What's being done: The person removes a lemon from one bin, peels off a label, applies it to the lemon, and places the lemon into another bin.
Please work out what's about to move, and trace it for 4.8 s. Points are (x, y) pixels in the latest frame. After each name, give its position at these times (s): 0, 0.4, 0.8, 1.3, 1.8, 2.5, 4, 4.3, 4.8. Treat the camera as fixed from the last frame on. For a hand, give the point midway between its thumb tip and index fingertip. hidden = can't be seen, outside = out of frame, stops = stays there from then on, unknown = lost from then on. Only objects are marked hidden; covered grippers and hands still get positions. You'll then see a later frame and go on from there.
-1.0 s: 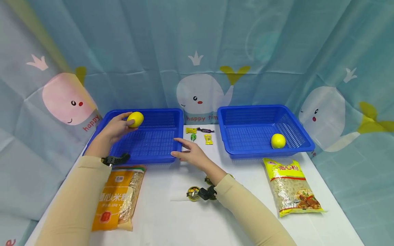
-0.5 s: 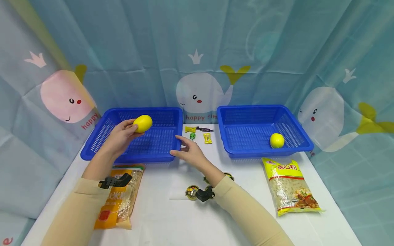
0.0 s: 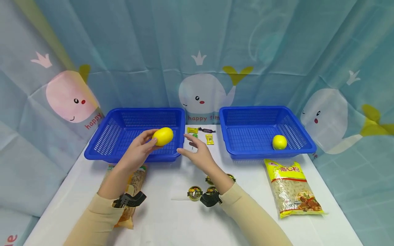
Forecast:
yellow lemon: (163, 137) (174, 143) (186, 150) (197, 157) (203, 163) (205, 158) stops
left hand: (153, 134) (165, 141) (177, 146) (188, 156) (196, 162) (197, 157) (192, 162) (188, 168) (190, 182)
right hand: (176, 142) (180, 142) (186, 148) (198, 157) (202, 163) (204, 159) (211, 160) (210, 175) (210, 181)

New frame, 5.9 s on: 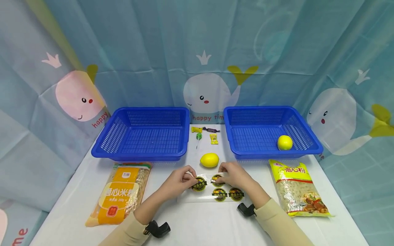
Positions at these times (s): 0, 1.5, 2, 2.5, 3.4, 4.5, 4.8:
yellow lemon: (209, 160) (210, 163) (208, 168) (207, 168) (210, 167) stops
round black and gold label: (199, 184) (195, 172) (198, 171) (198, 171) (204, 168) stops
left hand: (192, 181) (194, 174) (196, 171) (197, 172) (196, 170) (199, 168) (199, 166)
right hand: (213, 180) (204, 160) (203, 165) (202, 167) (206, 164) stops

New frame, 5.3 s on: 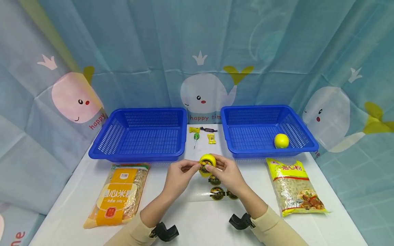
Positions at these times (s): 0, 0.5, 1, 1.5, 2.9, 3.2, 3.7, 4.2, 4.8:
right hand: (203, 162) (202, 163) (201, 164) (202, 163) (203, 160) (204, 161) (209, 157) (253, 141) (307, 132)

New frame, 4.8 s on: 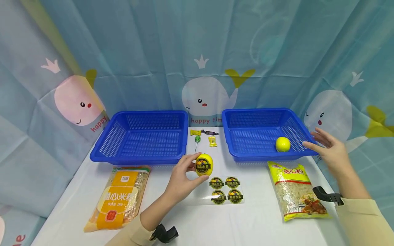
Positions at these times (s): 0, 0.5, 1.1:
yellow lemon: (204, 165) (211, 162) (233, 145)
round black and gold label: (203, 166) (210, 162) (232, 144)
left hand: (202, 166) (209, 162) (231, 145)

